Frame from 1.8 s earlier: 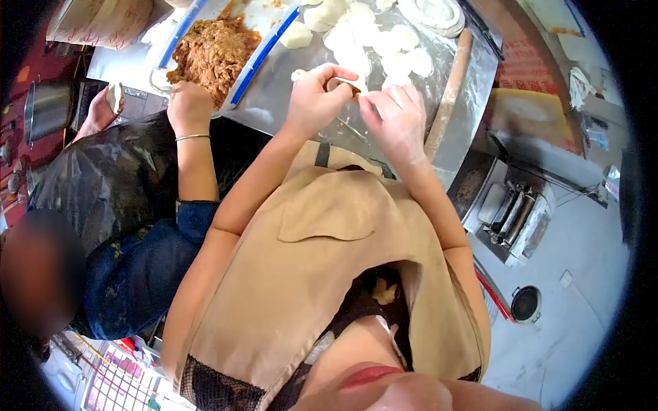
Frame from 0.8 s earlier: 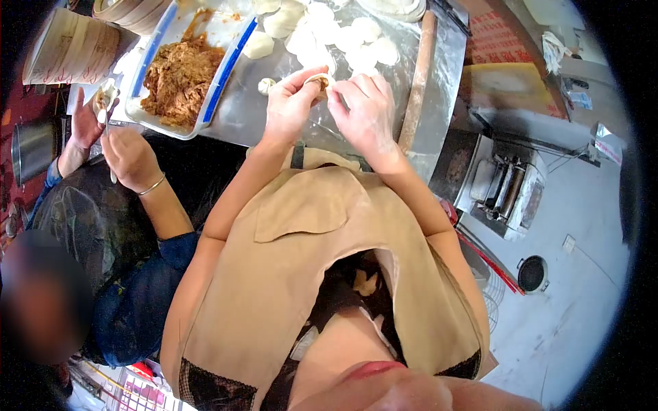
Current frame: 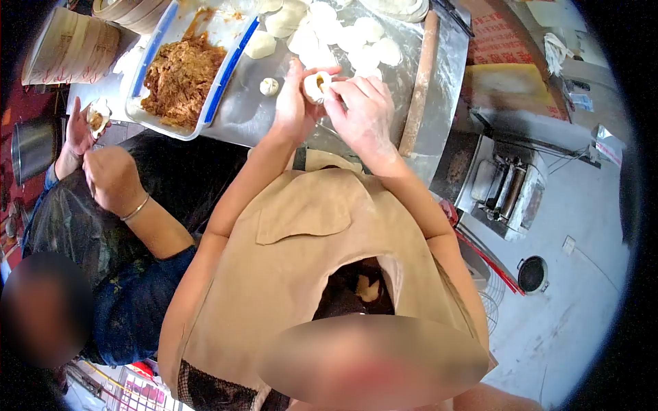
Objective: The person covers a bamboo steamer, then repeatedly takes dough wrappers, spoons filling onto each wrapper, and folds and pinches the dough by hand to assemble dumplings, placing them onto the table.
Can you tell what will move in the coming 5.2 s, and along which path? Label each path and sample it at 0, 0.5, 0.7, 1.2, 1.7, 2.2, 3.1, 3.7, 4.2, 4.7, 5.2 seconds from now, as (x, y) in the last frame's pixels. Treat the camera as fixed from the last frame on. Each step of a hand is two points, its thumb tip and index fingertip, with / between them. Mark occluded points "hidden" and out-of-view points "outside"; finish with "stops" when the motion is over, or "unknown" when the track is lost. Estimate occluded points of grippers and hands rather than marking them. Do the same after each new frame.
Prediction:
dough wrapper / dumpling: (317, 86) (319, 93) (320, 95) (316, 108) (311, 98) (297, 105) (261, 117) stops
dough wrapper / dumpling: hidden hidden hidden hidden hidden (308, 80) (320, 79) (235, 124) (217, 142) stops
long metal spoon: hidden hidden hidden hidden hidden hidden hidden (227, 86) (171, 104) hidden hidden
left hand: (293, 59)/(333, 69) (305, 59)/(333, 84) (308, 59)/(337, 91) (304, 57)/(338, 104) (269, 66)/(323, 89) (255, 82)/(305, 93) (318, 81)/(302, 74) (229, 125)/(234, 107) (210, 143)/(214, 131) stops
right hand: (330, 94)/(333, 92) (334, 101)/(336, 98) (335, 104)/(338, 101) (330, 114)/(330, 110) (320, 108)/(319, 100) (298, 115)/(304, 114) (334, 128)/(333, 124) (265, 81)/(261, 78) (188, 97)/(188, 96) (191, 104)/(194, 103) (194, 91)/(198, 92)

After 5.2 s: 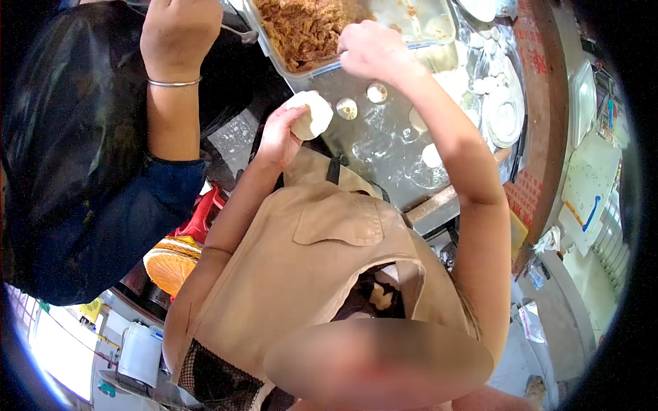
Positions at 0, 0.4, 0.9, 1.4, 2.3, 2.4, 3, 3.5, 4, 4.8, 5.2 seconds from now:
dough wrapper / dumpling: (309, 114) (308, 116) (307, 112) (388, 83) (417, 105) (414, 102) (431, 163) (433, 170) (432, 174) (435, 172) (448, 172)
long metal spoon: hidden hidden (356, 62) (432, 135) (466, 175) (466, 171) (451, 223) stops
left hand: (303, 107)/(315, 96) (304, 109)/(314, 96) (297, 102)/(310, 90) (364, 63)/(390, 60) (416, 85)/(424, 79) (411, 79)/(418, 76) (440, 159)/(444, 152) (442, 168)/(444, 158) (441, 178)/(438, 166) (441, 168)/(442, 160) (460, 169)/(460, 151)
right hand: (352, 52)/(348, 53) (354, 55)/(355, 55) (371, 61)/(367, 59) (425, 156)/(430, 138) (444, 192)/(454, 178) (442, 189)/(448, 176) (455, 172)/(449, 163) (450, 186)/(452, 179) (449, 188)/(450, 186) (447, 186)/(451, 185) (456, 188)/(459, 185)

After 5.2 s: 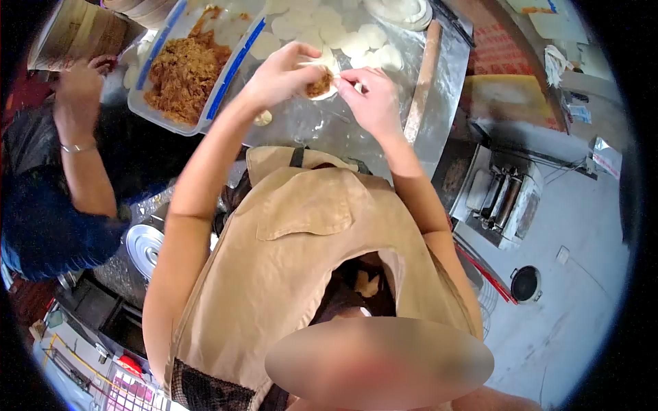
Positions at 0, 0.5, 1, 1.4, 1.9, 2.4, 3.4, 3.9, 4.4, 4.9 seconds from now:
dough wrapper / dumpling: (320, 81) (318, 81) (321, 82) (326, 75) (318, 76) (314, 76) (308, 75) (312, 75) (308, 78) (306, 83)
left hand: (316, 69)/(316, 59) (317, 76)/(325, 67) (320, 82)/(324, 80) (304, 68)/(324, 66) (311, 74)/(315, 62) (311, 72)/(316, 63) (303, 73)/(309, 59) (308, 74)/(315, 63) (286, 55)/(322, 64) (297, 54)/(319, 76)
right hand: (338, 84)/(342, 80) (339, 85)/(342, 82) (336, 88)/(342, 93) (336, 85)/(339, 85) (329, 87)/(333, 86) (328, 81)/(334, 81) (320, 86)/(327, 92) (323, 83)/(329, 83) stops

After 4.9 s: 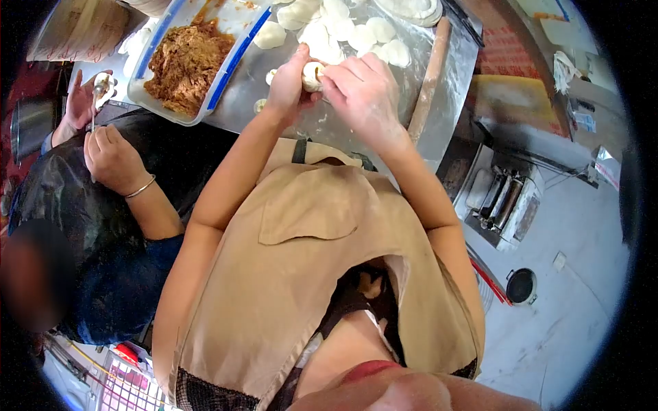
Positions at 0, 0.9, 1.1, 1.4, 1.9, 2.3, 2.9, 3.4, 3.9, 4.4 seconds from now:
dough wrapper / dumpling: (313, 76) (323, 81) (318, 68) (315, 67) (311, 91) (293, 109) stops
dough wrapper / dumpling: hidden hidden hidden hidden (330, 58) (330, 58) (335, 59) (233, 94) (214, 142) (215, 140)
long metal spoon: (337, 107) (337, 107) (337, 107) (337, 107) (337, 107) (337, 107) (309, 80) (287, 61) (147, 97) (176, 104)
left hand: (304, 46)/(327, 69) (319, 41)/(340, 79) (295, 41)/(338, 67) (279, 45)/(327, 58) (284, 65)/(330, 79) (295, 75)/(292, 70) (337, 56)/(335, 51) (241, 98)/(232, 88) (209, 143)/(212, 129) (205, 141)/(213, 128)
right hand: (329, 80)/(333, 81) (341, 87)/(333, 73) (333, 79)/(337, 70) (318, 79)/(327, 78) (321, 105)/(320, 86) (306, 118)/(301, 102) (328, 111)/(329, 105) (306, 74)/(302, 66) (184, 86)/(184, 85) (200, 96)/(206, 96)

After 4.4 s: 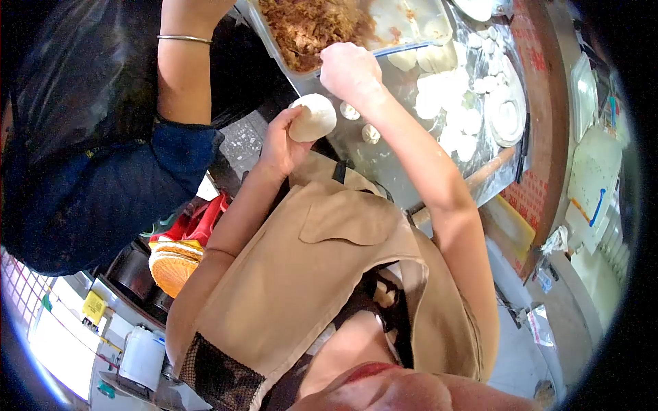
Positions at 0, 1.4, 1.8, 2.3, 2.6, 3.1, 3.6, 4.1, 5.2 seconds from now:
dough wrapper / dumpling: (311, 117) (391, 72) (386, 74) (361, 60) (352, 54) (329, 59) (361, 38) (353, 18) (445, 134)
long metal spoon: (314, 55) (443, 118) (432, 115) (401, 91) (394, 86) (399, 60) (408, 81) (401, 67) hidden
left hand: (299, 109)/(313, 100) (374, 48)/(394, 48) (370, 50)/(391, 51) (341, 37)/(361, 37) (324, 32)/(348, 32) (297, 42)/(323, 36) (331, 15)/(360, 15) outside (451, 120)/(452, 111)
right hand: (331, 65)/(333, 67) (447, 144)/(443, 133) (449, 130)/(435, 127) (411, 112)/(402, 106) (402, 110)/(393, 102) (411, 93)/(410, 82) (412, 118)/(415, 102) (414, 102)/(413, 86) (460, 142)/(459, 135)

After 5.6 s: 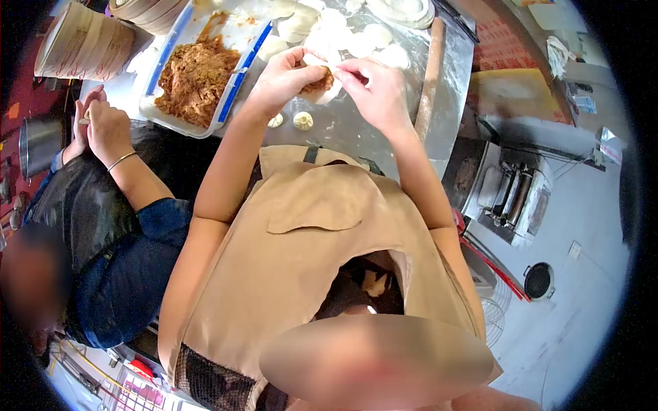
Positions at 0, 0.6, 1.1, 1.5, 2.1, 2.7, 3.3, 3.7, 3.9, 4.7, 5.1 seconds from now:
dough wrapper / dumpling: (320, 81) (340, 88) (344, 92) (344, 88) (343, 79) (338, 84) (343, 76) (344, 76) (344, 75) (345, 81) (347, 74)
left hand: (324, 68)/(324, 63) (344, 73)/(344, 67) (347, 79)/(348, 68) (348, 77)/(346, 59) (336, 63)/(345, 58) (339, 79)/(345, 74) (335, 61)/(350, 59) (341, 64)/(348, 60) (342, 65)/(349, 59) (344, 75)/(347, 72) (341, 68)/(351, 51)
right hand: (341, 76)/(341, 64) (361, 84)/(361, 76) (365, 86)/(368, 82) (364, 88)/(366, 82) (366, 81)/(366, 78) (357, 86)/(359, 82) (362, 84)/(364, 77) (364, 80)/(367, 76) (362, 78)/(365, 75) (359, 84)/(361, 80) (362, 81)/(367, 76)

